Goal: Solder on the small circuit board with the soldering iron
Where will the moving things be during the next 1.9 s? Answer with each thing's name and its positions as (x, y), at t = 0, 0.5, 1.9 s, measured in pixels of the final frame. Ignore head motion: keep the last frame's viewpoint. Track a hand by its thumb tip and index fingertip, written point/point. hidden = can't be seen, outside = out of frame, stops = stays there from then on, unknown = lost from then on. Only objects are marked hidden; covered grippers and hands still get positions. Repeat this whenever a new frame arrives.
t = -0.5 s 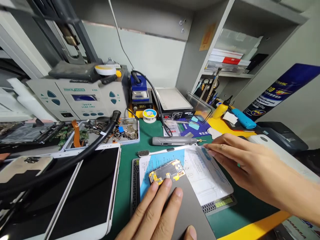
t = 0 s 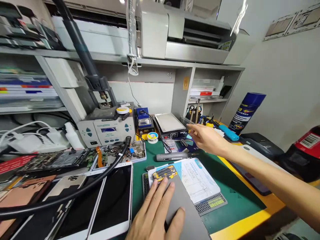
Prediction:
black-handled soldering iron: (142, 112) (146, 113) (170, 99)
right hand: (185, 136)/(184, 130) (137, 119)/(139, 114) (170, 94)/(169, 94)

